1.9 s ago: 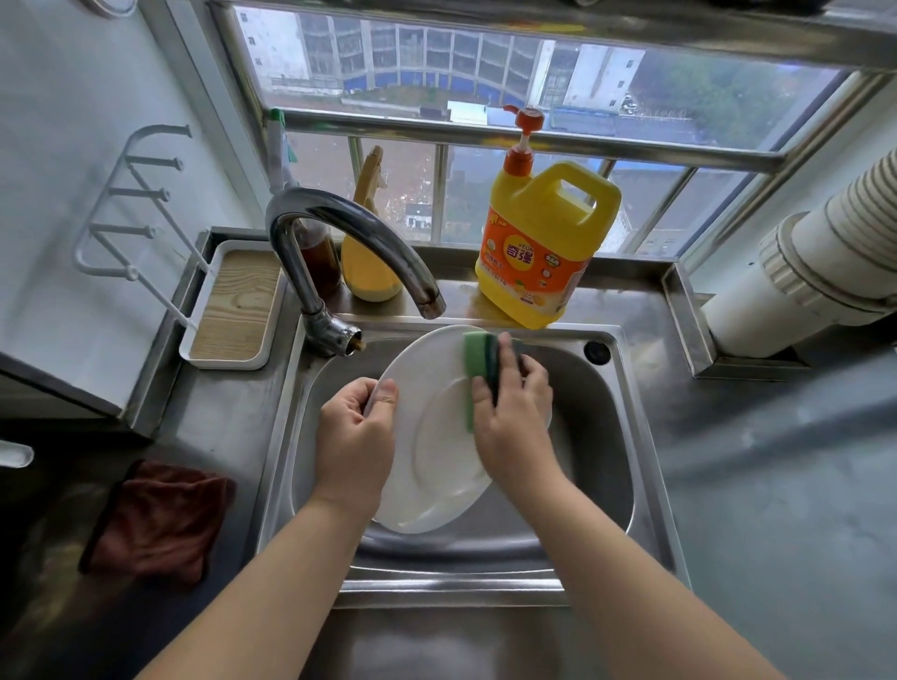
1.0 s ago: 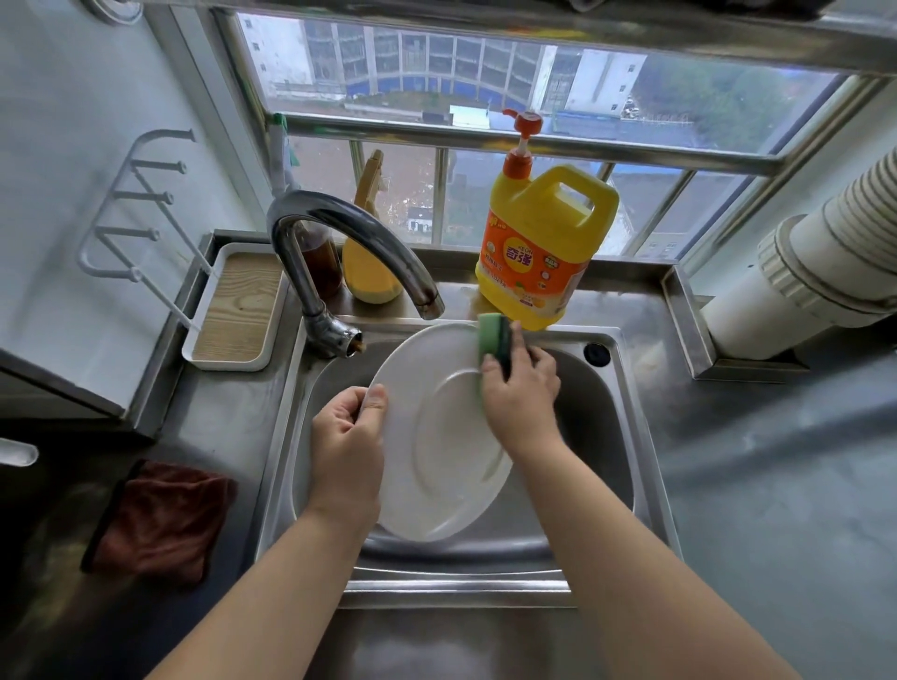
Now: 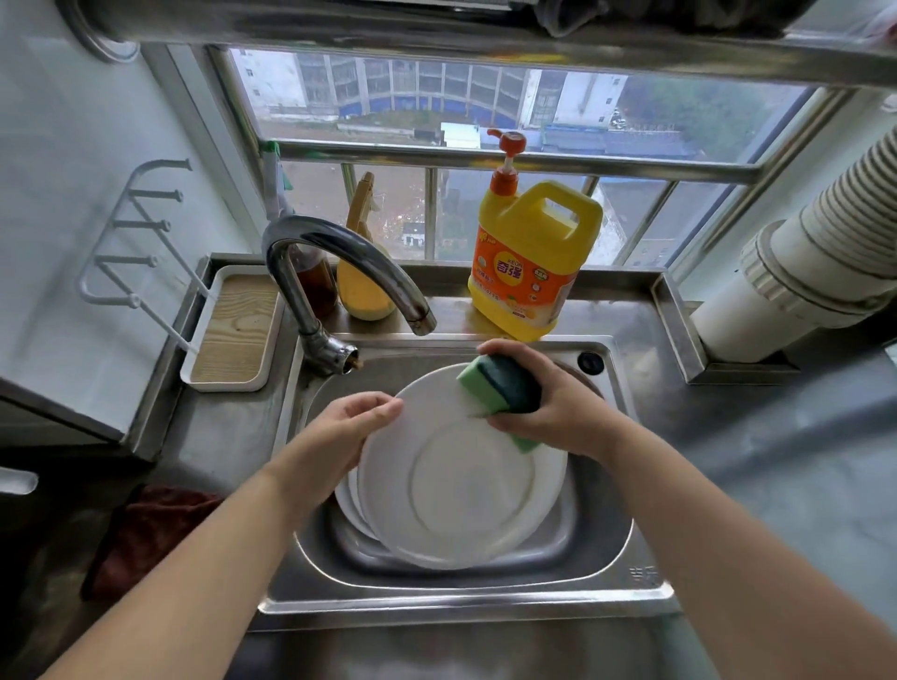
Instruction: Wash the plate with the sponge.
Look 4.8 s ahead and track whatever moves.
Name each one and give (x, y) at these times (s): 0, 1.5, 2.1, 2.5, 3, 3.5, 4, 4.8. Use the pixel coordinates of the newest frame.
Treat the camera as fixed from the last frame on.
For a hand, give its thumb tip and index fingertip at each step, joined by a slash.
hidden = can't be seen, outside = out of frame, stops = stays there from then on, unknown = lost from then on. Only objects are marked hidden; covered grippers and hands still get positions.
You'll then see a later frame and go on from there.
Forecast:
white plate: (462, 467) (430, 455) (430, 444) (415, 432) (426, 445) (429, 456) (430, 450) (455, 438)
green sponge: (502, 393) (439, 383) (448, 373) (463, 443) (507, 411) (430, 363) (447, 358) (544, 399)
left hand: (411, 409)/(414, 421) (384, 403)/(394, 427) (373, 401)/(387, 425) (340, 396)/(355, 412) (344, 411)/(360, 421) (368, 405)/(381, 432) (375, 398)/(393, 424) (371, 422)/(390, 425)
right hand: (487, 418)/(478, 348) (423, 399)/(447, 341) (433, 388)/(460, 335) (446, 451)/(479, 402) (497, 417)/(519, 372) (430, 378)/(439, 326) (437, 373)/(460, 322) (527, 417)/(540, 359)

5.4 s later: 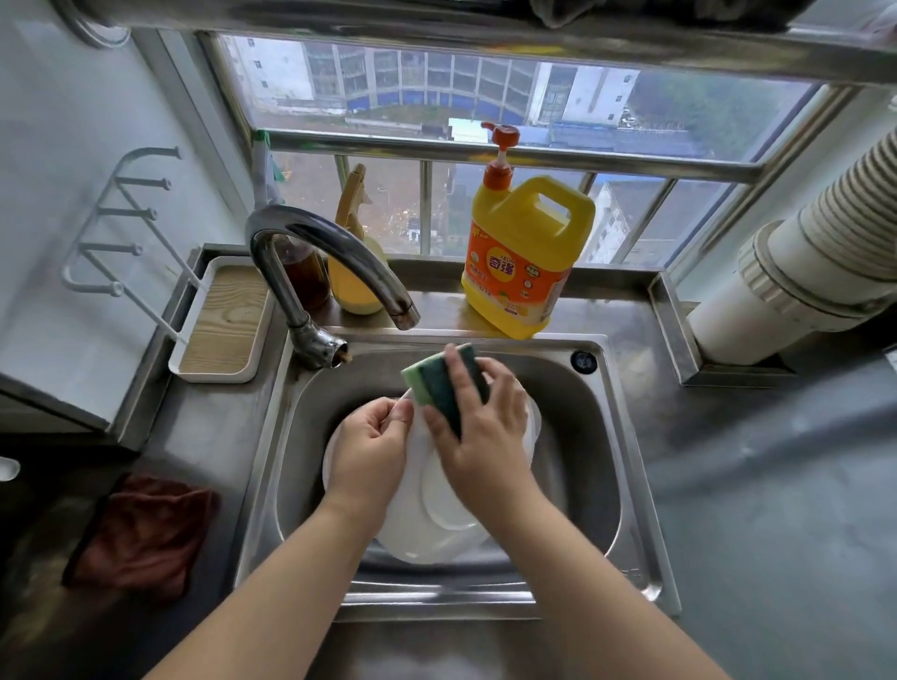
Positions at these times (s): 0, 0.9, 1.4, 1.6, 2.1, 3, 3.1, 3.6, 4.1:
white plate: (442, 470) (392, 441) (396, 433) (392, 431) (385, 457) (409, 443) (403, 447) (380, 438) (363, 430)
white plate with yellow stain: (336, 456) (336, 456) (336, 456) (336, 456) (336, 456) (336, 456) (336, 456) (336, 456) (413, 424)
green sponge: (444, 381) (483, 406) (452, 442) (479, 423) (461, 500) (474, 527) (491, 524) (493, 406) (507, 411)
left hand: (407, 400)/(419, 428) (325, 400)/(347, 411) (316, 407)/(333, 414) (321, 402)/(341, 409) (395, 445)/(382, 458) (361, 494)/(368, 480) (350, 492)/(354, 472) (333, 490)/(326, 466) (327, 495)/(310, 465)
right hand: (427, 400)/(454, 342) (481, 407)/(510, 372) (449, 473)/(458, 409) (481, 444)/(495, 388) (472, 507)/(442, 419) (486, 553)/(468, 492) (497, 551)/(486, 491) (508, 433)/(512, 404) (467, 480)/(480, 499)

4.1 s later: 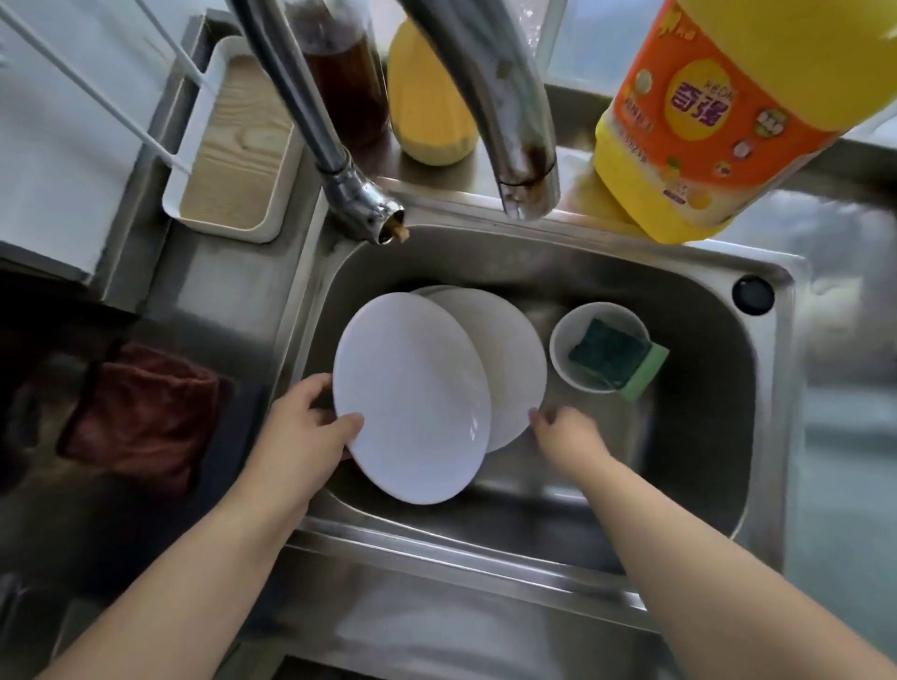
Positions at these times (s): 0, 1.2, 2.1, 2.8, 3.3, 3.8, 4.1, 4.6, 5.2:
white plate: (412, 397) (414, 425) (425, 381) (412, 531) stops
white plate with yellow stain: (488, 362) hidden (635, 516) hidden hidden (431, 454) (456, 454) (520, 574) hidden
green sponge: (617, 358) (617, 358) (617, 358) (617, 358) (617, 358) (607, 349) (616, 362) (572, 449) (566, 422)
left hand: (359, 412)/(343, 367) (376, 385)/(365, 350) (403, 373)/(385, 377) (434, 392)/(422, 385) (416, 435)/(383, 366) (378, 447)/(374, 404) (391, 442)/(387, 400) (411, 428)/(418, 385) (413, 423)/(421, 372)
right hand: (531, 407)/(541, 430) (775, 475)/(786, 524) (687, 487)/(675, 493) (598, 447)/(586, 447) (553, 426)/(544, 451) (610, 368)/(605, 323) (606, 370)/(625, 314) (575, 468)/(538, 405) (571, 416)/(551, 354)

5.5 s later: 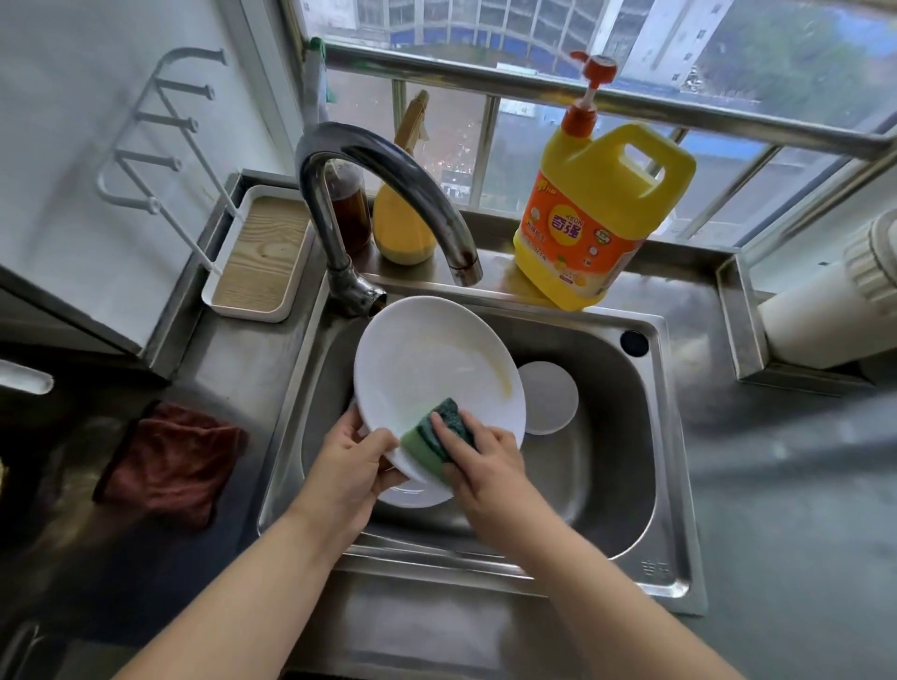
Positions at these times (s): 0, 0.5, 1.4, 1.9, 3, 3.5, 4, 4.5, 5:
white plate with yellow stain: (439, 393) (439, 384) (443, 372) (448, 399) (453, 414) (455, 416) (453, 401) (458, 401) (470, 367)
green sponge: (437, 439) (434, 436) (525, 386) (501, 430) (510, 448) (529, 444) (527, 438) (543, 431) (536, 424)
left hand: (395, 437)/(402, 397) (387, 430)/(396, 394) (367, 384)/(384, 366) (452, 456)/(443, 400) (431, 470)/(437, 400) (427, 479)/(435, 404) (423, 465)/(430, 393) (417, 455)/(435, 390) (466, 425)/(460, 372)
right hand: (442, 451)/(432, 408) (442, 464)/(424, 419) (517, 417)/(505, 370) (481, 458)/(482, 418) (499, 443)/(492, 412) (524, 434)/(521, 384) (516, 419)/(508, 384) (523, 425)/(520, 389) (504, 417)/(517, 390)

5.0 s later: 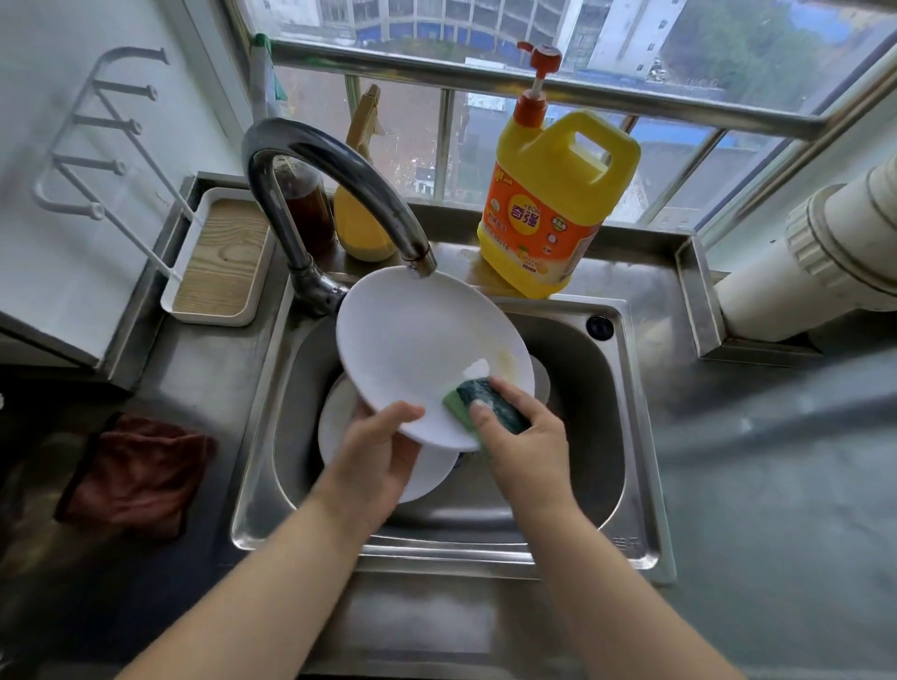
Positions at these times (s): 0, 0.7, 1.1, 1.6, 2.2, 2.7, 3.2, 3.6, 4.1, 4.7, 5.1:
white plate with yellow stain: (435, 359) (418, 370) (418, 381) (414, 380) (412, 374) (410, 387) (424, 409) (418, 402) (431, 395) (411, 388) (412, 387)
green sponge: (484, 407) (435, 437) (452, 423) (498, 401) (481, 413) (482, 404) (482, 418) (439, 433) (395, 397) (477, 407) (494, 408)
left hand: (431, 416)/(425, 364) (384, 430)/(389, 360) (381, 427)/(390, 361) (354, 394)/(388, 354) (387, 439)/(389, 371) (376, 441)/(387, 372) (381, 463)/(399, 386) (374, 455)/(387, 375) (399, 455)/(413, 376) (383, 452)/(384, 377) (370, 440)/(386, 371)
right hand: (472, 406)/(484, 379) (432, 461)/(427, 405) (452, 436)/(452, 389) (491, 422)/(486, 378) (478, 426)/(484, 389) (487, 420)/(482, 381) (486, 434)/(482, 389) (447, 462)/(432, 412) (392, 422)/(388, 368) (478, 420)/(475, 379) (499, 429)/(490, 390)

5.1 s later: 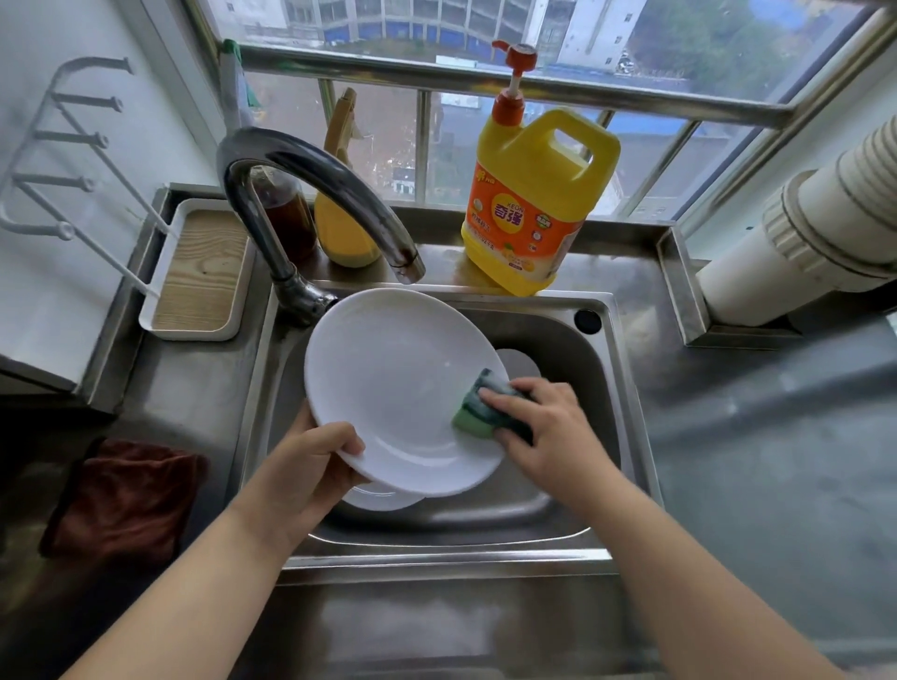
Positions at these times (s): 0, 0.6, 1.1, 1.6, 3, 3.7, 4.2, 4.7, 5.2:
white plate with yellow stain: (406, 393) (407, 389) (400, 394) (409, 393) (477, 427) (456, 411) (447, 414) (441, 415) (456, 397)
green sponge: (489, 408) (497, 409) (522, 396) (547, 499) (456, 350) (512, 320) (516, 340) (516, 371) (555, 361)
left hand: (366, 449)/(379, 377) (363, 443)/(374, 375) (352, 432)/(364, 379) (345, 419)/(365, 386) (424, 364)/(444, 380) (417, 357)/(430, 387) (398, 362)/(415, 390) (372, 360)/(397, 380) (384, 410)/(390, 410)
right hand: (496, 428)/(484, 390) (506, 433)/(494, 392) (512, 419)/(520, 370) (545, 511)/(545, 387) (441, 381)/(444, 315) (507, 319)/(525, 283) (508, 339)/(525, 311) (507, 364)/(520, 339) (531, 370)/(555, 325)

